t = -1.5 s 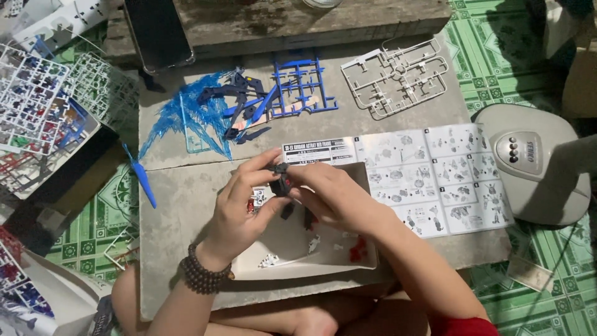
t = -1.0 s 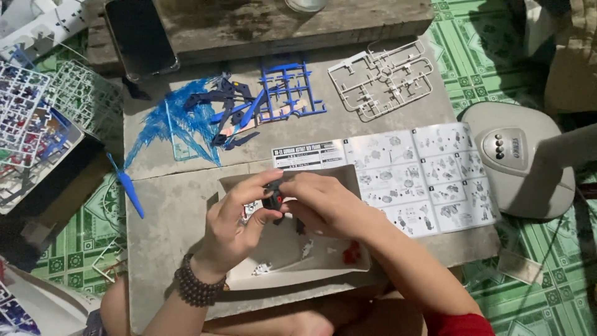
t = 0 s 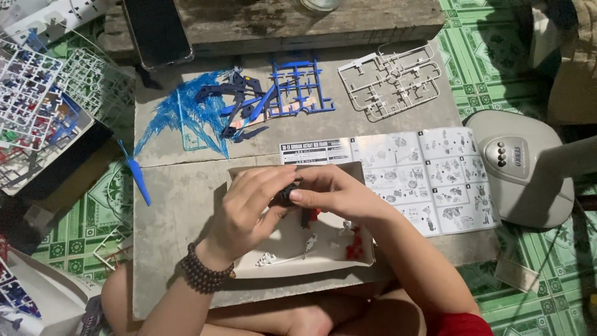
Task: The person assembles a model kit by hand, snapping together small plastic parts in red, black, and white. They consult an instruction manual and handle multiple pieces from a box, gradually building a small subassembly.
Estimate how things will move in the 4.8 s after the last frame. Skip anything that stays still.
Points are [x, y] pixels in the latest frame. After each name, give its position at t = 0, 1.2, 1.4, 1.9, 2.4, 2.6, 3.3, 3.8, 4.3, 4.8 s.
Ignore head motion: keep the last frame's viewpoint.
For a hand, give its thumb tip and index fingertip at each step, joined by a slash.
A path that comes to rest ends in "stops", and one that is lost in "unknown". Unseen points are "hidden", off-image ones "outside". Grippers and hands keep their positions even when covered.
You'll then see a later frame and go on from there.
black model subassembly: [288, 193] [292, 201] [275, 189] [281, 182] [281, 184] [280, 180] [294, 174] [285, 185] [295, 164] [294, 176]
left hand: [293, 205]/[295, 172] [305, 216]/[296, 179] [299, 202]/[279, 165] [294, 199]/[273, 182] [291, 194]/[283, 184] [289, 198]/[274, 170] [296, 200]/[288, 164] [284, 191]/[281, 168] [266, 177]/[277, 159] [293, 189]/[280, 154]
right hand: [287, 196]/[280, 200] [294, 201]/[285, 208] [305, 182]/[297, 177] [295, 188]/[282, 173] [291, 192]/[283, 175] [293, 189]/[285, 169] [297, 184]/[289, 166] [288, 209]/[289, 155] [299, 178]/[293, 150] [295, 192]/[290, 160]

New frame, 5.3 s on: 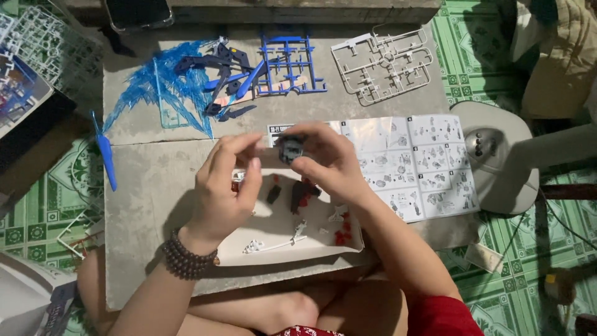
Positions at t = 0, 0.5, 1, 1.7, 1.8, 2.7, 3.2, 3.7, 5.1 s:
black model subassembly: [290, 149] [292, 146] [296, 135] [296, 129] [299, 126] [290, 142] [292, 136] [292, 125] hidden
small red plastic piece: [275, 178] [277, 178] [278, 178] [281, 175] [277, 166] hidden hidden hidden [268, 175]
left hand: [260, 158]/[267, 140] [273, 210]/[257, 212] [278, 189]/[262, 195] [278, 180]/[279, 174] [276, 169]/[277, 164] [249, 197]/[250, 185] [235, 272]/[248, 264] [267, 187]/[270, 175] [236, 160]/[254, 155]
right hand: [290, 164]/[288, 131] [279, 164]/[287, 122] [281, 153]/[297, 116] [288, 142]/[294, 113] [295, 139]/[293, 113] [285, 157]/[287, 120] [287, 149]/[287, 117] [287, 144]/[290, 113] [425, 298]/[389, 279]

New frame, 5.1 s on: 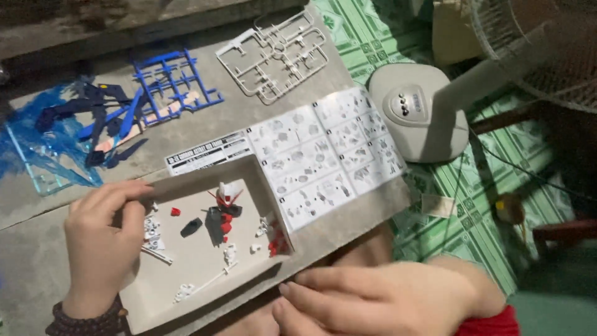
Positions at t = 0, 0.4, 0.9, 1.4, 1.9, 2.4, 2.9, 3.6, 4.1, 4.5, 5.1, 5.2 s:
black model subassembly: hidden hidden hidden [302, 217] [298, 136] [296, 71] [277, 89] [263, 94] [267, 90] [282, 97] [274, 114] [272, 115]
shallow cardboard parts box: [203, 241] [210, 234] [197, 236] [185, 246] [149, 234] [149, 238] [157, 232] [159, 222] [157, 219] [143, 217] stops
instruction manual sheet: [298, 163] [298, 163] [298, 163] [298, 163] [264, 159] [270, 155] [270, 154] [260, 163] stops
left hand: [130, 204]/[150, 192] [136, 197]/[154, 186] [121, 203]/[138, 187] [94, 206]/[118, 202] [62, 203]/[85, 193] [59, 205]/[83, 194] [67, 204]/[91, 193] [41, 196]/[60, 184] [43, 204]/[30, 177] [25, 201]/[17, 180] [24, 201]/[34, 183] [22, 203]/[34, 184]
right hand: [324, 311]/[283, 306] outside/[362, 335] outside [307, 233]/[299, 193] [272, 102]/[282, 69] [313, 57]/[309, 51] [280, 76]/[275, 72] [272, 81]/[249, 78] [280, 81]/[256, 74] [292, 92]/[270, 77] [286, 120]/[267, 97] [286, 121]/[268, 100]

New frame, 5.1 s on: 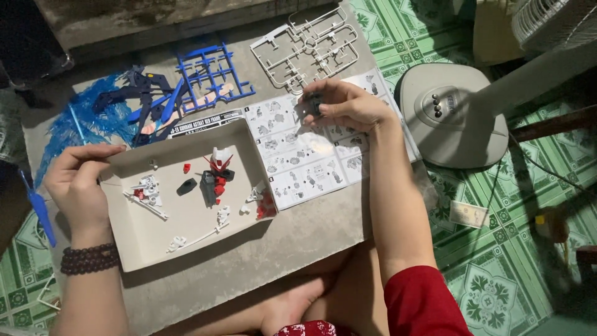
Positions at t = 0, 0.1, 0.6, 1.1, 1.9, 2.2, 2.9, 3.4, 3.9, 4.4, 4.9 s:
black model subassembly: [312, 106] [311, 107] [312, 109] [314, 116] [327, 121] [326, 123] [324, 124] [324, 123] [330, 120] stops
shallow cardboard parts box: [189, 194] [188, 196] [187, 205] [199, 218] [213, 218] [208, 229] [211, 215] [210, 220] [208, 229] stops
left hand: [97, 169]/[106, 154] [96, 170]/[106, 155] [94, 177]/[103, 162] [107, 198]/[111, 180] [130, 194]/[134, 177] [130, 201]/[135, 189] [129, 193]/[134, 179] [129, 197]/[135, 184] [128, 205]/[131, 190] stops
right hand: [324, 112]/[307, 89] [324, 113]/[308, 92] [325, 111]/[308, 95] [329, 117]/[312, 105] [339, 119]/[321, 109] [337, 130]/[320, 114] [335, 131]/[317, 114] [337, 131]/[318, 115] [339, 127]/[321, 113] [339, 125]/[321, 112] [337, 131]/[321, 111]

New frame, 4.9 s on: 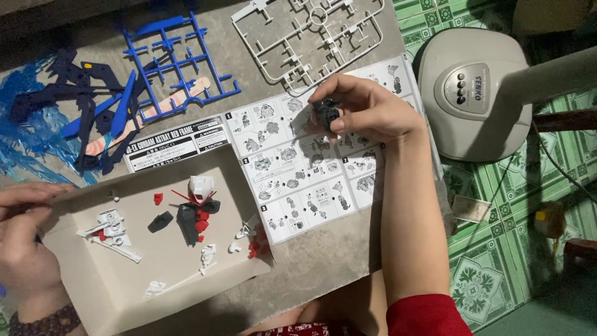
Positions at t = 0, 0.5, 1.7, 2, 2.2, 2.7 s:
black model subassembly: [327, 114] [327, 110] [350, 60] [343, 77] [306, 98] [242, 91]
shallow cardboard parts box: [159, 241] [157, 241] [154, 240] [138, 258] [118, 296] [118, 296]
long dark gray armor piece: [187, 225] [187, 225] [187, 225] [187, 225] [187, 225] [155, 199]
left hand: [41, 213]/[45, 199] [36, 215]/[40, 197] [23, 212]/[29, 190] outside [54, 246]/[68, 234] [158, 256]/[171, 244]
right hand: [337, 131]/[318, 99] [341, 125]/[316, 97] [349, 84]/[345, 33] [338, 96]/[327, 46] [308, 119]/[292, 71] [226, 106]/[234, 64]

